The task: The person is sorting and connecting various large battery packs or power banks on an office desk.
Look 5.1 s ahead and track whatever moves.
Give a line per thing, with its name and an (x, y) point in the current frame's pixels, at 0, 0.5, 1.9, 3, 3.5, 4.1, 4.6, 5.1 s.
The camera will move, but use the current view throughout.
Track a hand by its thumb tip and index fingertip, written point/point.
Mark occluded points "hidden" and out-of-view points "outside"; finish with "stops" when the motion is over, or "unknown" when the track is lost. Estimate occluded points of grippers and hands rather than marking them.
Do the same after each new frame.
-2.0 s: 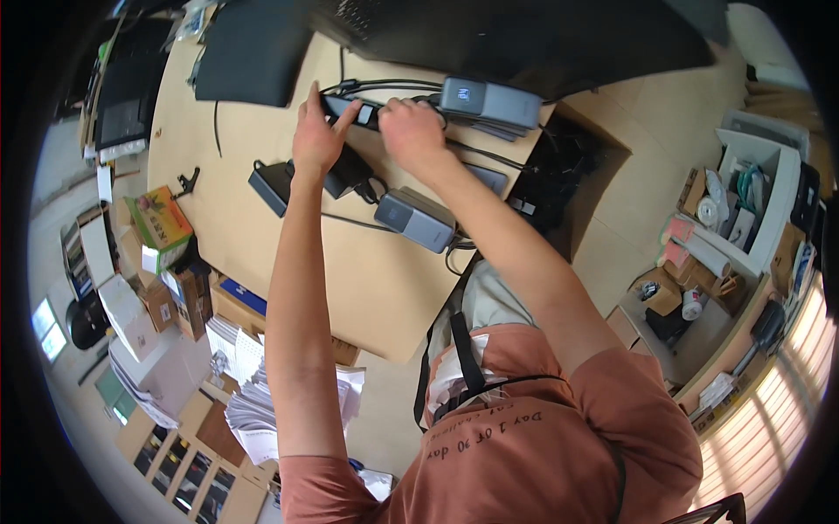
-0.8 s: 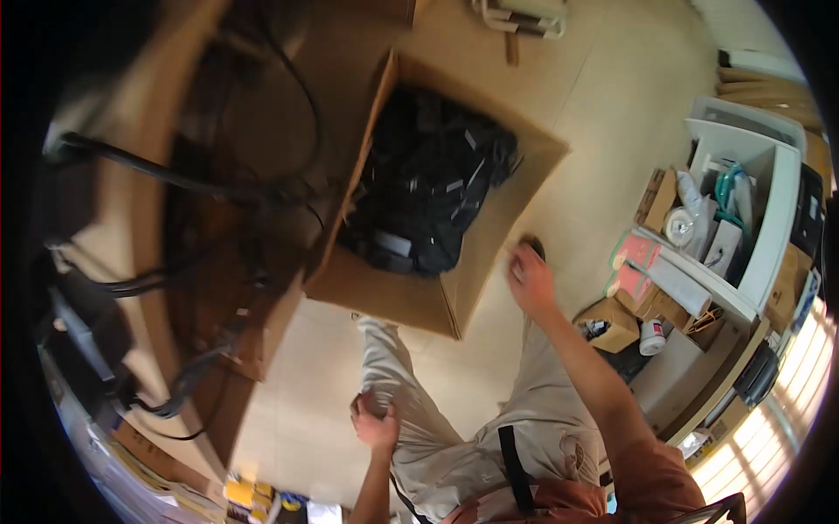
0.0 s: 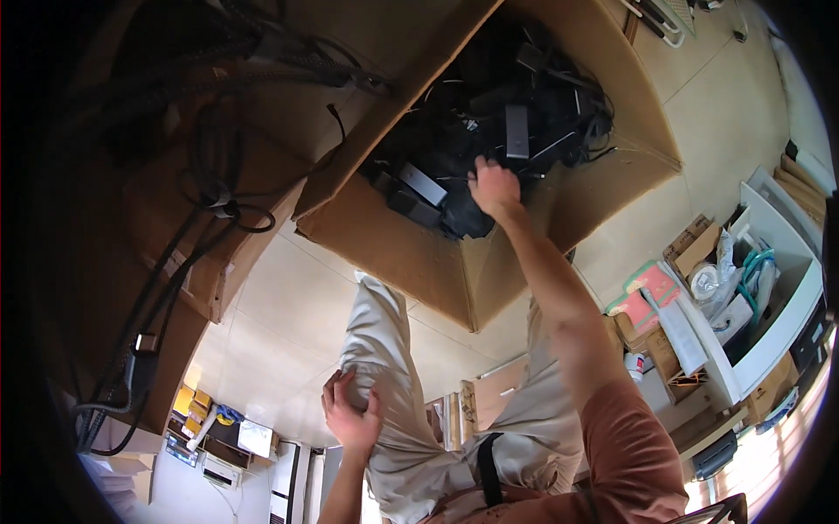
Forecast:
large grey power bank with blue display: hidden hidden (512, 169) (509, 213) outside hidden (105, 393) (120, 349)
dark grey power bank with loose cable: hidden hidden hidden hidden hidden hidden (100, 392) (108, 353)
left hand: (373, 392)/(353, 374) (376, 391)/(357, 374) (385, 388)/(370, 376) (397, 377)/(381, 370) outside unknown
right hand: (478, 178)/(486, 167) (504, 140)/(504, 132) (513, 189)/(511, 190) (516, 242)/(513, 193) outside unknown

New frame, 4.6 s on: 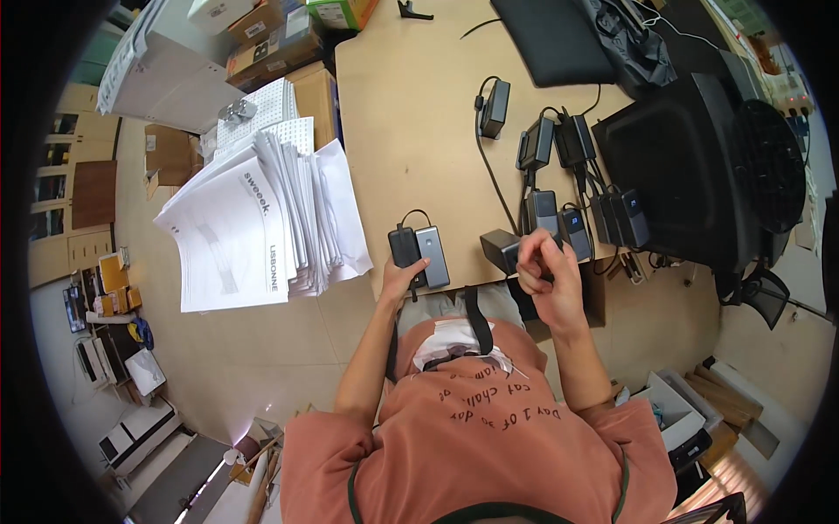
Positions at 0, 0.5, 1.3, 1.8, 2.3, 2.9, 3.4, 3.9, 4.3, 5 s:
grey power bank with display and short cable: (502, 250) (547, 273) (629, 256) (596, 272) (589, 263) (580, 254) (573, 247) (574, 247) hidden hidden
large grey power bank with blue display: (431, 257) (424, 248) (446, 242) stops
left hand: (427, 261)/(419, 251) (419, 252)/(396, 247) (581, 289)/(584, 251) (600, 268)/(590, 259) (587, 251)/(584, 259) (579, 250)/(559, 243) (577, 251)/(556, 238) (572, 264)/(566, 244) (585, 149)/(588, 137) (580, 139)/(565, 112)
right hand: (545, 240)/(525, 262) (645, 274)/(609, 287) (694, 268)/(670, 270) (654, 196)/(645, 198) (629, 180)/(623, 182) (595, 187)/(597, 195) (577, 173)/(581, 181) (578, 172)/(582, 177) stops

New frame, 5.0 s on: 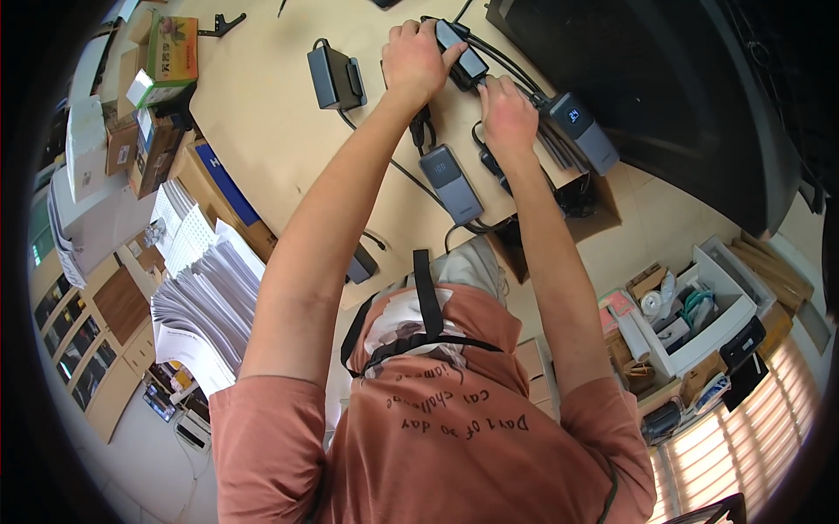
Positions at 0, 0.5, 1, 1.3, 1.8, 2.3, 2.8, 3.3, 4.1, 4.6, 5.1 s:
grey power bank with display and short cable: hidden (509, 179) (505, 165) (508, 162) (512, 176) (520, 171) (520, 169) (520, 173) (505, 175) (494, 182) (501, 200)
large grey power bank with blue display: (361, 263) (354, 259) (347, 256) (351, 246) (350, 242) (350, 242) (350, 242) (350, 243) (331, 254) (337, 262) (444, 301)
left hand: (464, 47)/(429, 22) (359, 213)/(345, 191) (344, 269)/(320, 259) (374, 249)/(327, 235) (368, 245)/(326, 228) (368, 245)/(328, 227) (367, 245)/(329, 227) (367, 249)/(332, 229) (346, 260)/(307, 242) (328, 267)/(298, 226) (439, 286)/(463, 255)
right hand: (478, 88)/(487, 87) (506, 189)/(526, 146) (498, 170)/(522, 136) (493, 158)/(520, 132) (500, 114)/(508, 112) (501, 112)/(506, 120) (497, 108)/(507, 110) (492, 113)/(488, 116) (509, 192)/(528, 151) (492, 193)/(512, 154) (469, 219)/(440, 215)

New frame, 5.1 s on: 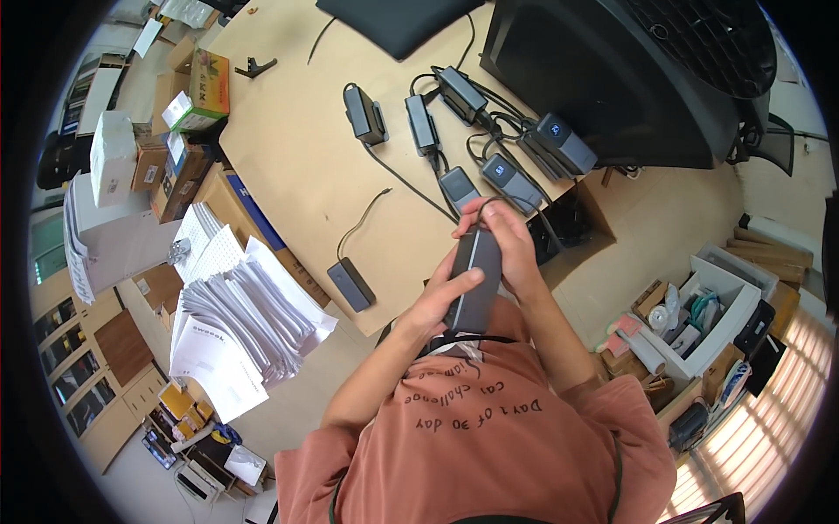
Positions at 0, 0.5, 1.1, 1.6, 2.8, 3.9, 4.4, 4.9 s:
large grey power bank with blue display: (473, 280) (519, 244) (510, 242) (518, 209) (517, 191) (523, 191) (530, 191) (534, 189)
left hand: (469, 264)/(484, 248) (502, 212)/(532, 228) (496, 217)/(520, 229) (514, 197)/(520, 205) (521, 191)/(494, 158) (518, 170)/(479, 166) (536, 173)/(498, 158) (535, 171)/(501, 155)
right hand: (489, 206)/(464, 209) (570, 126)/(547, 133) (624, 130)/(602, 123) (556, 105)/(556, 101) (481, 121)/(491, 120) (566, 208)/(553, 202) (557, 201)/(540, 192) (570, 209)/(549, 203)

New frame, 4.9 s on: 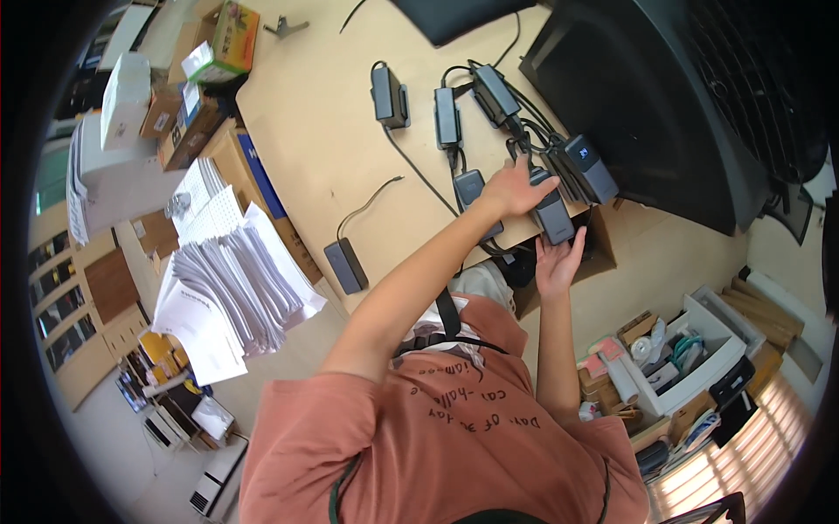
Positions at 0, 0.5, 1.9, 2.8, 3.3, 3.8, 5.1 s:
silver-grey power bank with black panel: (473, 194) (472, 197) (514, 203) (501, 198) (504, 214) (500, 203) (498, 188)
silver-grey power bank with short black cable: hidden hidden (506, 204) (440, 234) (433, 240) (411, 263) (390, 284)
left hand: (555, 190)/(523, 164) (442, 250)/(442, 244) (441, 269)/(440, 253) (447, 237)/(441, 231) (433, 241)/(437, 239) (417, 268)/(425, 259) (393, 290)/(397, 282)
right hand: (581, 233)/(561, 221) (479, 218)/(505, 176) (504, 222)/(548, 194) (496, 215)/(525, 189) (501, 230)/(526, 201) (495, 218)/(521, 186) (434, 289)/(428, 294)

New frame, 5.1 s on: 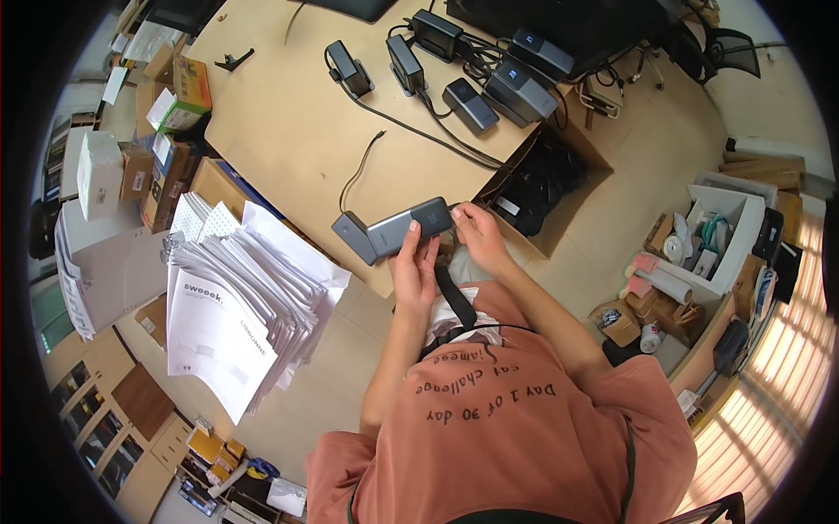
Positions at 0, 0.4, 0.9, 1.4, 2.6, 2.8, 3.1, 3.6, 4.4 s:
silver-grey power bank with short black cable: (409, 227) (417, 259) (339, 282) (447, 283) (526, 228) hidden hidden hidden hidden
left hand: (414, 227)/(414, 222) (428, 264)/(422, 253) (352, 279)/(358, 269) (443, 284)/(441, 276) (475, 287)/(472, 287) (480, 294)/(476, 292) (478, 273)/(476, 270) (426, 271)/(426, 269) (502, 110)/(480, 122)
right hand: (454, 213)/(451, 224) (459, 245)/(458, 259) (539, 198)/(525, 215) (414, 183)/(415, 170) (529, 240)/(532, 233) (517, 229)/(517, 226) (497, 160)/(508, 139) (524, 130)/(553, 116) (515, 138)/(529, 115)

